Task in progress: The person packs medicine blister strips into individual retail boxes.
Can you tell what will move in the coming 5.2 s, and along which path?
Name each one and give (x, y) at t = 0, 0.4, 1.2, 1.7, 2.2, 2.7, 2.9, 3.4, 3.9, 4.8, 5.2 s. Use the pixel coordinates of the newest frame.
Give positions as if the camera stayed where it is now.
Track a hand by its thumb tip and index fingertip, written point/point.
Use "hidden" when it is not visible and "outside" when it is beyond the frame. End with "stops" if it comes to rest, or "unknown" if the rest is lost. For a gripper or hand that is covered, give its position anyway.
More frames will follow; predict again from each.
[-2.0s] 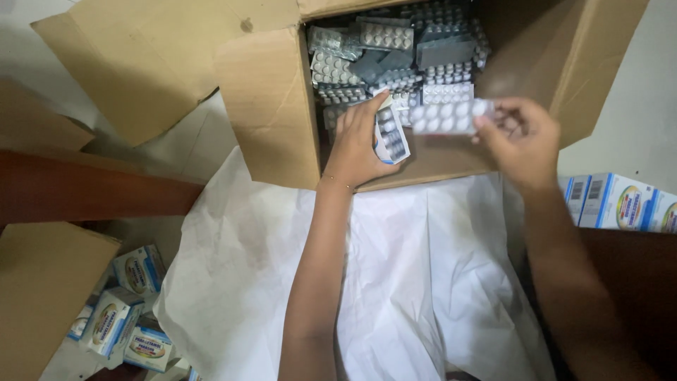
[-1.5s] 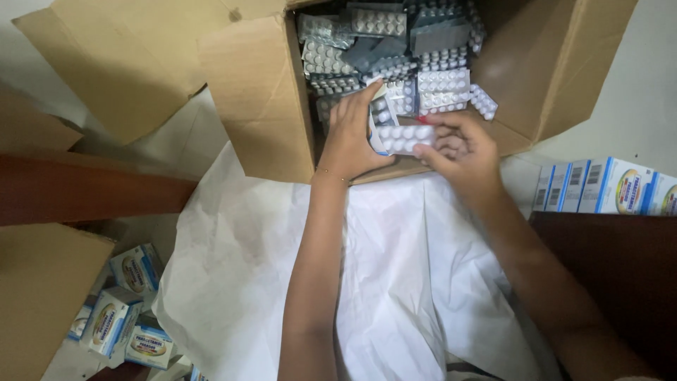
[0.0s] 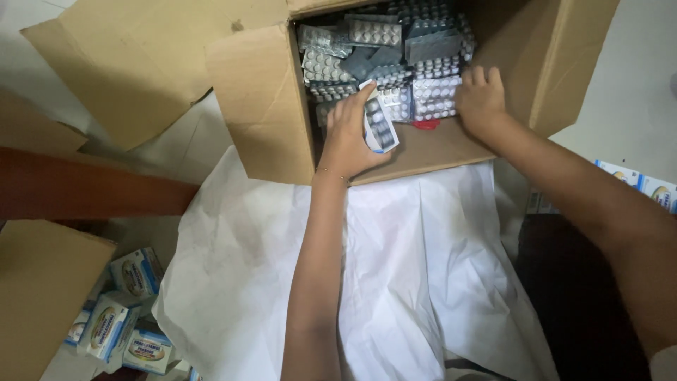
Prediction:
blister strip of white tablets: hidden hidden (529, 47) (500, 93) (435, 159) (439, 154) (435, 114) (407, 103) (398, 102) (387, 113) hidden
left hand: (393, 147)/(373, 82) (392, 147)/(370, 84) (392, 147)/(372, 82) (392, 148)/(370, 82) (391, 149)/(368, 83) (390, 147)/(362, 92) (392, 145)/(363, 111) (391, 146)/(367, 120) (390, 147)/(361, 91) stops
right hand: (466, 100)/(466, 89) (476, 103)/(478, 92) (561, 53)/(577, 22) (534, 96)/(539, 81) (452, 158)/(463, 162) (437, 162)/(410, 145) (445, 109)/(439, 98) (430, 93)/(443, 91) (410, 98)/(426, 97) (380, 115)/(390, 102) (459, 44)/(462, 27)

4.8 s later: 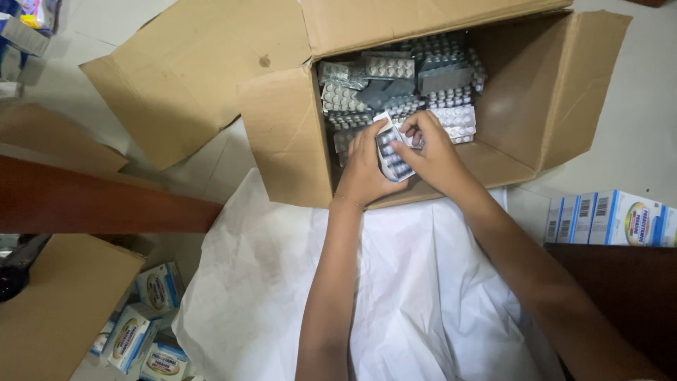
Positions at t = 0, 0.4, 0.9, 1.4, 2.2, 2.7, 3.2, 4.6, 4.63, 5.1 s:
blister strip of white tablets: hidden hidden (480, 75) (418, 132) (406, 122) (395, 131) (387, 143) hidden hidden hidden
left hand: (406, 178)/(383, 120) (408, 174)/(381, 120) (408, 173)/(380, 116) (405, 177)/(393, 119) (402, 176)/(379, 113) (402, 175)/(376, 109) stops
right hand: (396, 142)/(406, 131) (475, 77)/(478, 61) (495, 90)/(501, 79) (433, 156)/(432, 126) (398, 133)/(422, 93) (385, 147)/(404, 111) (389, 146)/(385, 130) (476, 85)/(474, 79) (475, 84)/(473, 77) (468, 88)/(468, 85)

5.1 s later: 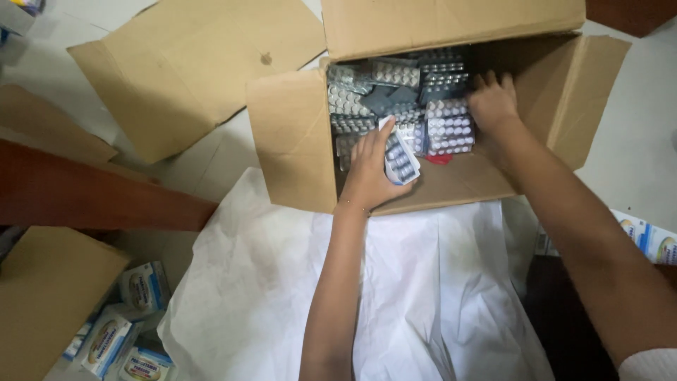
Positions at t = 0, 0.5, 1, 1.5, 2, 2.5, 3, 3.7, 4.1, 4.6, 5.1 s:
blister strip of white tablets: (447, 108) (450, 127) (412, 145) (416, 146) (411, 147) (403, 148) (404, 147) (403, 149) (404, 155) hidden hidden
right hand: (474, 106)/(474, 102) (486, 115)/(491, 111) (436, 139)/(444, 137) (444, 140)/(452, 139) (440, 143)/(447, 143) (411, 147)/(421, 149) (402, 153)/(411, 157) (397, 161)/(401, 158) (400, 159)/(403, 156) (476, 95)/(476, 79) (492, 112)/(500, 86)

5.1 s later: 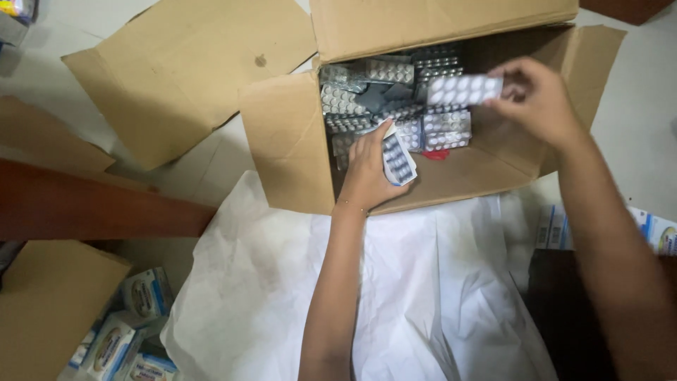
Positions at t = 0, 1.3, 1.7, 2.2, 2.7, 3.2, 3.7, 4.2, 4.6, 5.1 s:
blue and white medicine box: (398, 158) (398, 169) (399, 167) (394, 169) (389, 158) (388, 157) (388, 155) (388, 148) (388, 147) (391, 129)
blister strip of white tablets: (464, 90) (413, 148) (411, 145) (389, 154) (386, 142) hidden hidden hidden hidden hidden
left hand: (411, 180)/(387, 120) (413, 183)/(383, 119) (415, 183)/(384, 119) (408, 183)/(379, 121) (407, 178)/(375, 118) (406, 178)/(375, 118) (404, 177)/(366, 115) (380, 142)/(371, 121) (379, 142)/(373, 121) (370, 132)/(364, 112)
right hand: (489, 104)/(495, 77) (439, 164)/(432, 134) (434, 157)/(431, 126) (404, 153)/(393, 138) (383, 148)/(386, 111) (378, 150)/(376, 125) (380, 145)/(373, 132) (384, 133)/(386, 116) (385, 128)/(387, 115) (405, 120)/(413, 96)

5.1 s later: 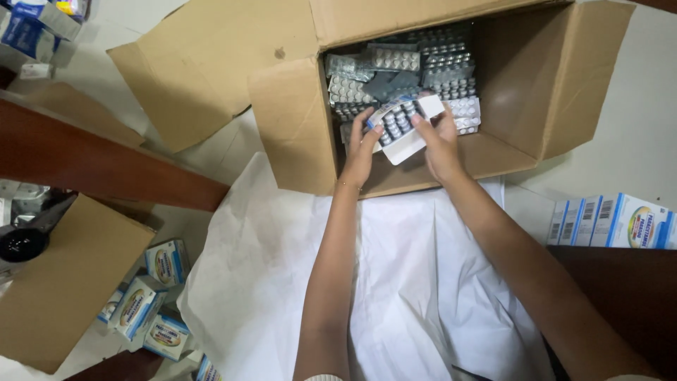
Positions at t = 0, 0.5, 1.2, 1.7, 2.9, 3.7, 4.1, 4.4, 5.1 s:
blue and white medicine box: (402, 127) (405, 144) (408, 160) (409, 162) (408, 162) (408, 164) (407, 167) (406, 164) (411, 157)
left hand: (381, 128)/(375, 108) (388, 134)/(388, 121) (402, 149)/(404, 144) (403, 151)/(410, 148) (397, 154)/(409, 145) (395, 155)/(401, 149) (394, 159)/(401, 149) (390, 154)/(401, 142) (394, 151)/(401, 133)
right hand: (416, 118)/(425, 95) (423, 134)/(416, 126) (420, 151)/(421, 144) (421, 154)/(422, 146) (421, 155)/(420, 148) (419, 158)/(413, 152) (422, 162)/(417, 155) (446, 143)/(425, 128) (433, 139)/(411, 129)

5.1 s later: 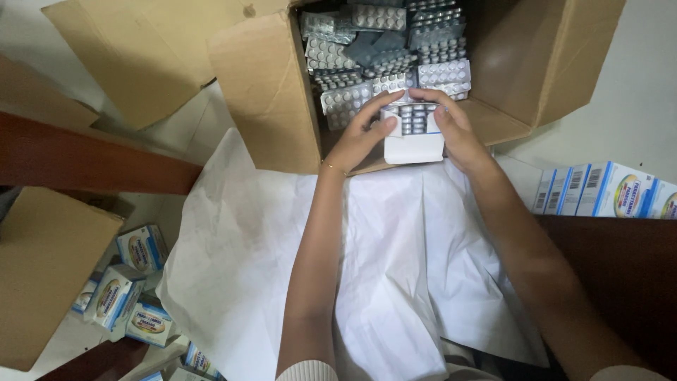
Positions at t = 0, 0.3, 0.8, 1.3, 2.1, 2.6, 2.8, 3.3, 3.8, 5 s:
blue and white medicine box: (413, 127) (406, 123) (415, 114) (415, 120) (413, 103) (415, 87) (413, 67) (525, 160) (525, 232) (527, 232)
left hand: (394, 120)/(401, 99) (388, 111)/(397, 97) (387, 110)/(404, 101) (391, 118)/(406, 103) (374, 89)/(406, 92) (389, 66)/(406, 78) (381, 51)/(393, 60) (513, 151)/(508, 144) (523, 222)/(506, 201) (522, 216)/(514, 204)
right hand: (438, 106)/(413, 95) (430, 136)/(434, 90) (432, 117)/(435, 103) (435, 119)/(438, 107) (429, 125)/(447, 82) (433, 99)/(440, 75) (438, 75)/(447, 59) (512, 205)/(520, 167) (518, 250)/(511, 238) (517, 253)/(515, 243)

